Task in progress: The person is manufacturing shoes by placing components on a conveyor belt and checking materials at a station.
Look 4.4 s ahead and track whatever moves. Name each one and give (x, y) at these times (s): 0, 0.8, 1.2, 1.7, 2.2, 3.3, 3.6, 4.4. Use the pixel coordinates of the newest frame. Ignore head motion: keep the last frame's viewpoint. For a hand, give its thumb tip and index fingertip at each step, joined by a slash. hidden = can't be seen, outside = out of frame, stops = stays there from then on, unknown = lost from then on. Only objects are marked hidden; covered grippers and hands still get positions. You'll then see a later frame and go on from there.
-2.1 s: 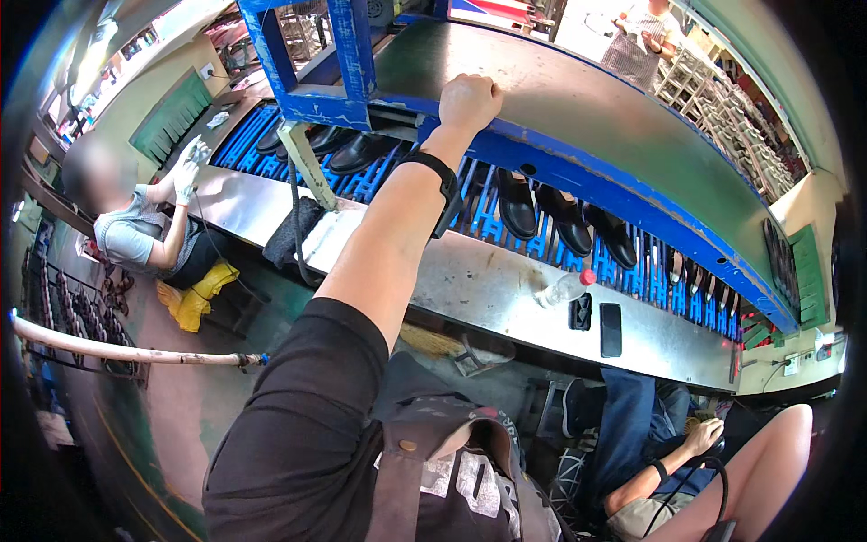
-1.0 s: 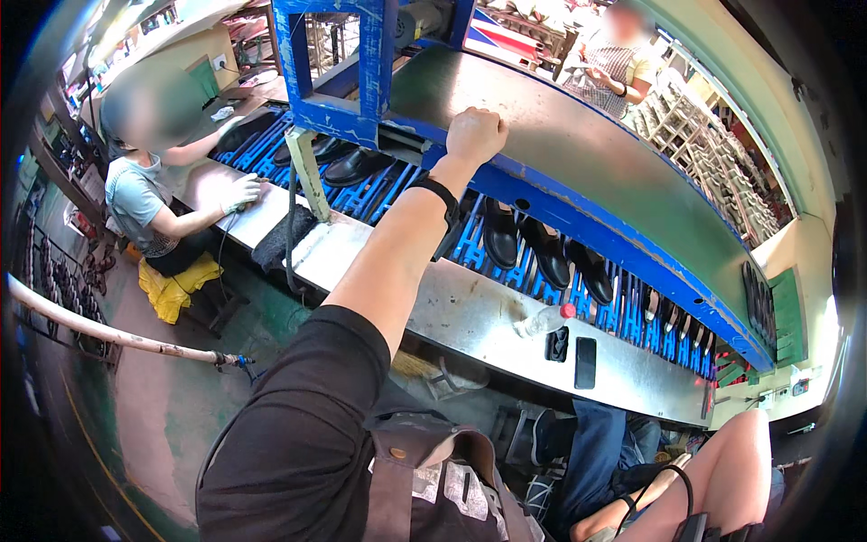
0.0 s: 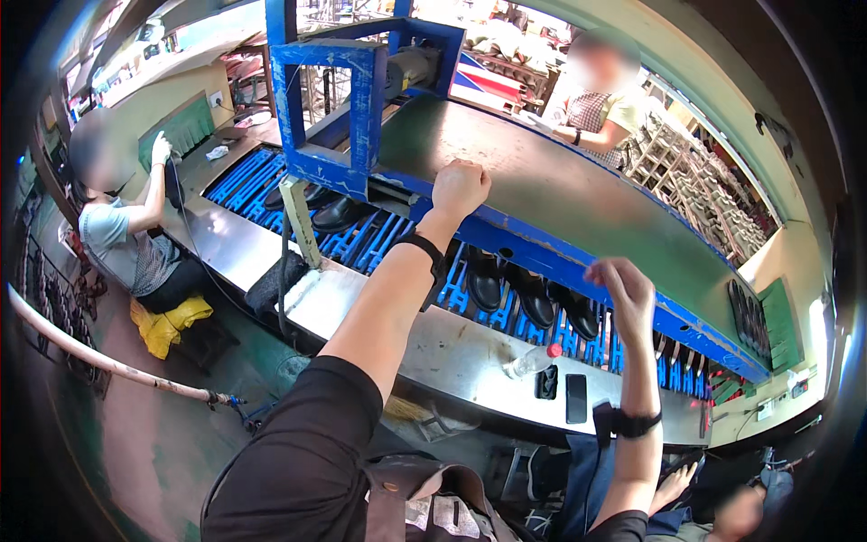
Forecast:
right hand: (609, 273)/(604, 277) (607, 242)/(606, 249) stops

